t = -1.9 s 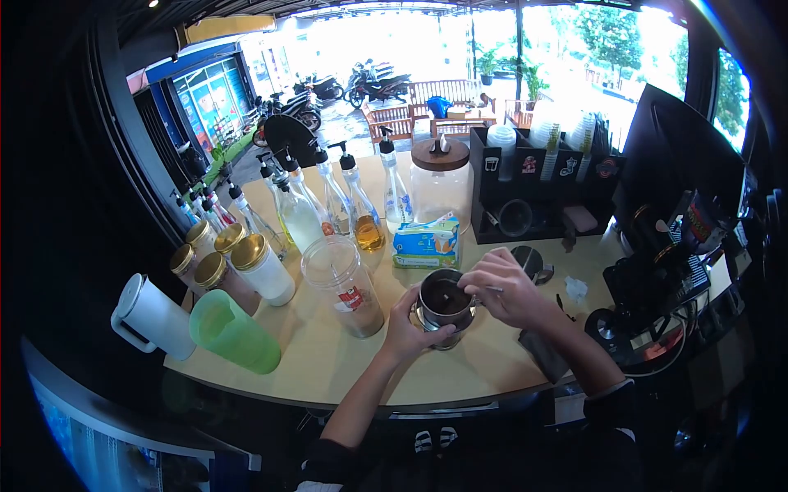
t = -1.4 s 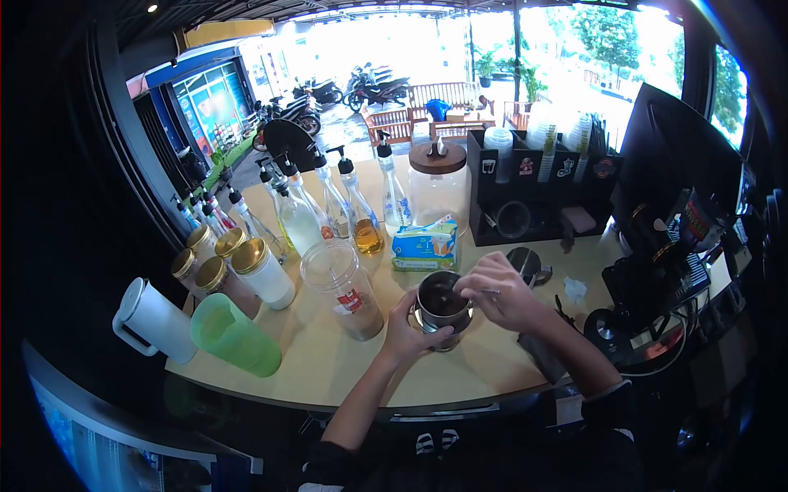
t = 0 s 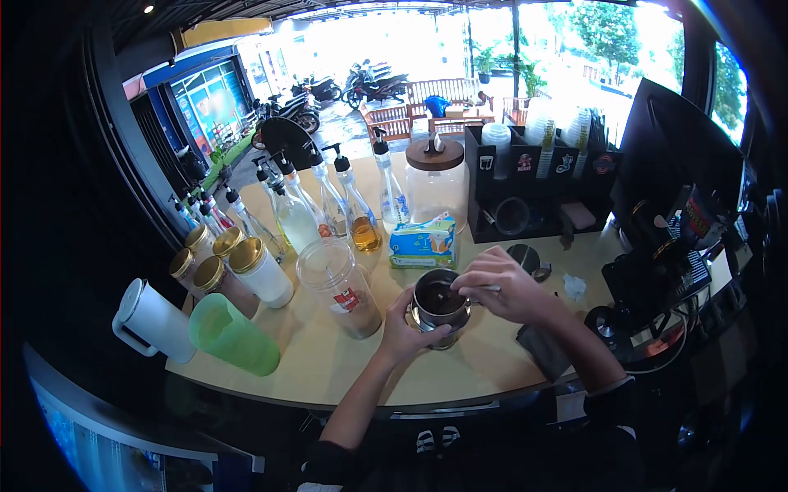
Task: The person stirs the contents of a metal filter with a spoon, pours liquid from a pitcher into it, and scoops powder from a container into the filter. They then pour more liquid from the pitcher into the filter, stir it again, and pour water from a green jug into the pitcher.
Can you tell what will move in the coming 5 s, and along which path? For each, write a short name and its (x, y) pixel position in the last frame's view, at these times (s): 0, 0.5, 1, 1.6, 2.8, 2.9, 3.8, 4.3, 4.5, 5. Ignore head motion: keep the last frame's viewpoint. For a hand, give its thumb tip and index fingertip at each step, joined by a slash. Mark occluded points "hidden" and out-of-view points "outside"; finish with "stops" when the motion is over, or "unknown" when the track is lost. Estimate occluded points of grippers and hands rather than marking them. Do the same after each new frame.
metal spoon: (468, 288) (459, 302) (465, 305) (464, 302) (459, 283) (460, 278) (461, 291) (463, 304) (461, 309) (471, 306)
left hand: (450, 326)/(433, 282) (450, 326)/(433, 281) (466, 323)/(425, 274) (434, 327)/(417, 257) (432, 323)/(423, 253) (433, 324)/(423, 254) (456, 321)/(428, 275) stops
right hand: (463, 292)/(461, 287) (452, 303)/(456, 294) (456, 307)/(459, 297) (457, 304)/(456, 294) (452, 286)/(449, 281) (454, 282)/(450, 276) (453, 294)/(454, 286) (451, 305)/(452, 298) (453, 307)/(451, 300) (457, 306)/(461, 295)

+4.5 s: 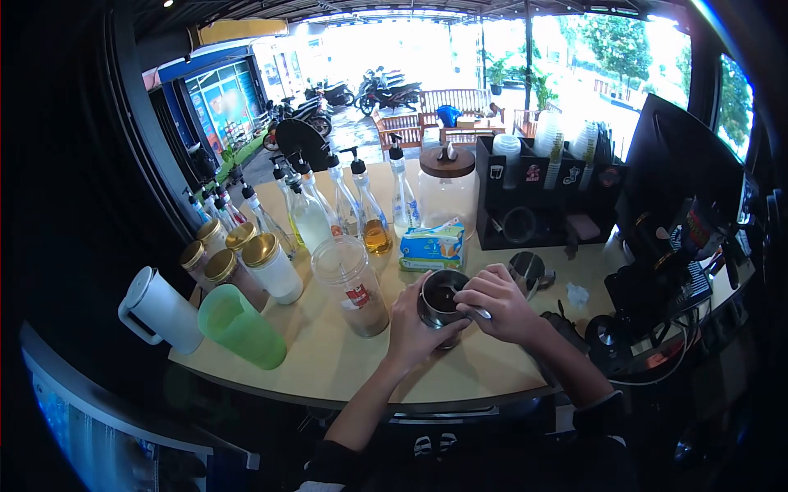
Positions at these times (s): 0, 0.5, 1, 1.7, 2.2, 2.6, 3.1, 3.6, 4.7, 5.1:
metal spoon: (469, 306) (478, 304) (477, 304) (548, 292) (489, 315) (490, 325) stops
small steel pitcher: (527, 269) (527, 269) (527, 269) (527, 269) (527, 269) (527, 269) (527, 269) (524, 277) (474, 254) (464, 257)
right hand: (461, 306)/(460, 298) (465, 305)/(469, 294) (464, 306)/(469, 297) (548, 290)/(543, 283) (491, 330)/(489, 317) (479, 344)/(487, 315) (498, 329)/(503, 315) (546, 272)/(543, 278) (478, 233)/(497, 235) (466, 239)/(485, 235)

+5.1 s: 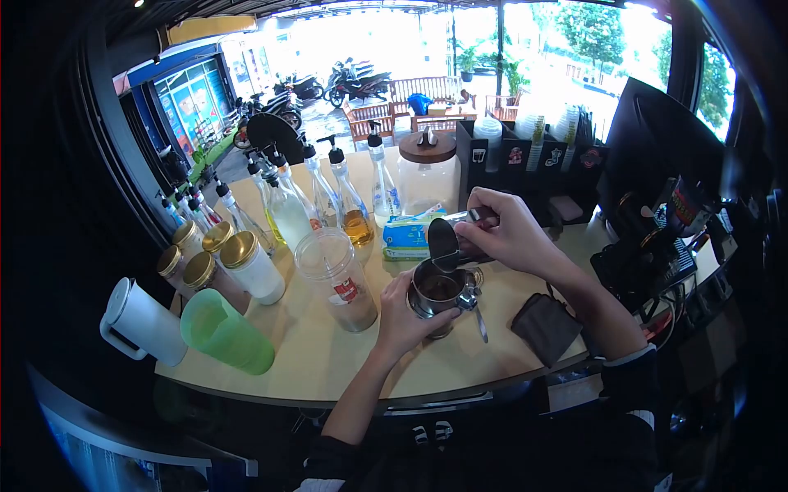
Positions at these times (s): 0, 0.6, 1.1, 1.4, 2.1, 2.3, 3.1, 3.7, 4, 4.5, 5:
small steel pitcher: (459, 242) (454, 244) (468, 239) (479, 241) (466, 249) (471, 253) (499, 249) (473, 246) (482, 254) (527, 249) (525, 265)
right hand: (458, 223)/(478, 218) (455, 228)/(473, 218) (464, 224)/(487, 215) (474, 226)/(498, 218) (454, 232)/(479, 224) (459, 238)/(482, 228) (486, 236)/(499, 223) (454, 229)/(479, 217) (459, 232)/(482, 221) (517, 221)/(528, 228) (534, 246)/(535, 255)

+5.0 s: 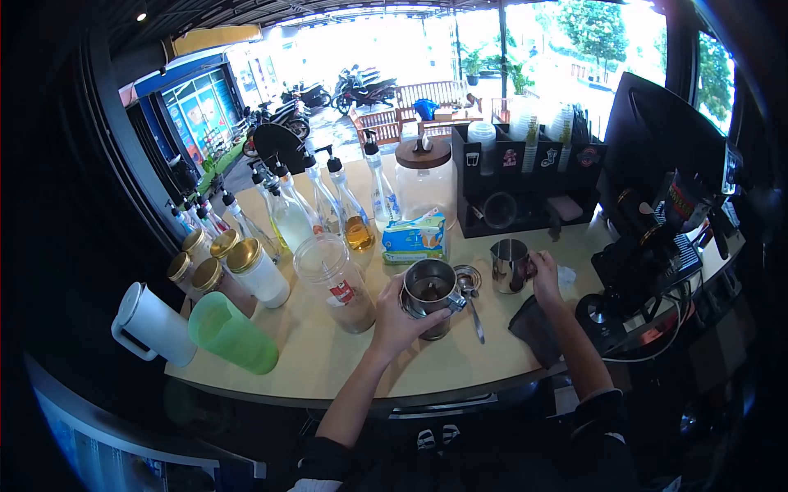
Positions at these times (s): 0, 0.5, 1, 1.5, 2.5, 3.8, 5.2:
metal spoon: (475, 314) (475, 314) (476, 314) (484, 251) (448, 281) (452, 274) (460, 280)
left hand: (446, 310)/(420, 270) (446, 310)/(419, 272) (446, 310)/(419, 272) (446, 309)/(419, 270) (446, 309)/(419, 269) (446, 310)/(419, 270) (429, 306)/(430, 244)
right hand: (531, 248)/(532, 256) (500, 297)/(490, 284) (481, 316)/(472, 310) (493, 254)/(485, 248) (447, 280)/(443, 275) (448, 282)/(444, 274) (458, 284)/(448, 282)

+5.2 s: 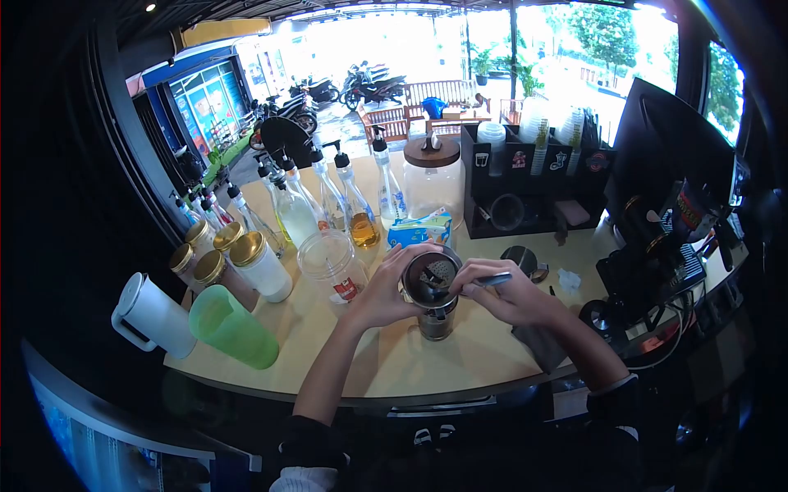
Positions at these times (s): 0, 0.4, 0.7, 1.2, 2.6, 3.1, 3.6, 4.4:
metal coffee filter: (431, 278) (436, 285) (438, 287) (441, 291) (443, 288) (437, 285) (439, 280) (430, 275)
metal spoon: (468, 283) (473, 262) (468, 266) (468, 264) (452, 246) (443, 253) (454, 249) (523, 232)
left hand: (434, 307)/(437, 245) (437, 314)/(450, 252) (437, 315)/(451, 253) (438, 318)/(453, 254) (434, 311)/(448, 254) (435, 310)/(436, 247) (438, 309)/(438, 241) (433, 304)/(423, 246)
right hand: (464, 287)/(454, 284) (470, 267)/(461, 266) (469, 266)/(461, 266) (464, 269)/(459, 271) (454, 251)/(452, 255) (444, 262)/(442, 260) (447, 257)/(443, 260) (543, 218)/(534, 221)

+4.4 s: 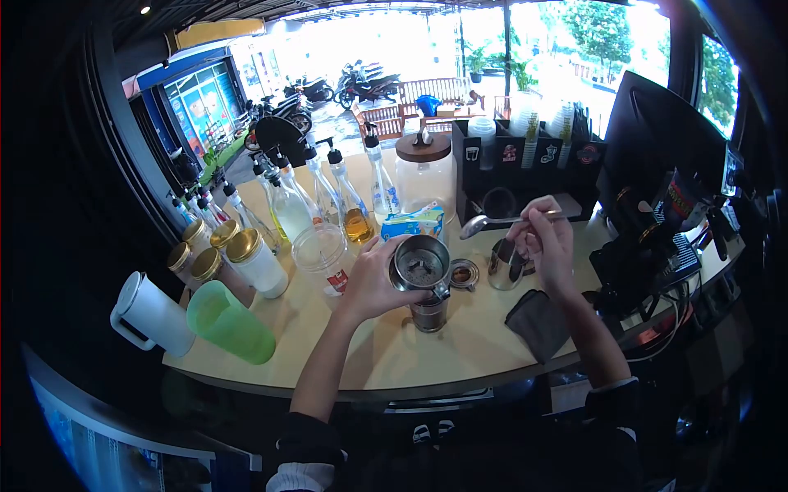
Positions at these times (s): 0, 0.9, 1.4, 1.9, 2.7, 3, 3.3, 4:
metal coffee filter: (421, 266) (422, 274) stops
metal spoon: (511, 220) (474, 301) stops
small steel pitcher: (506, 264) (506, 264) (506, 263) (502, 244) (441, 234) (440, 234) (448, 231) (441, 236)
left hand: (424, 294)/(413, 238) (438, 295)/(404, 254) (442, 296)/(406, 257) (442, 298)/(410, 257) stops
right hand: (530, 207)/(521, 210) (470, 323)/(473, 296) (528, 256)/(526, 262) (528, 231)/(530, 237) (444, 224)/(458, 211) (441, 228)/(452, 213) (451, 226)/(459, 211) (444, 232)/(452, 216)

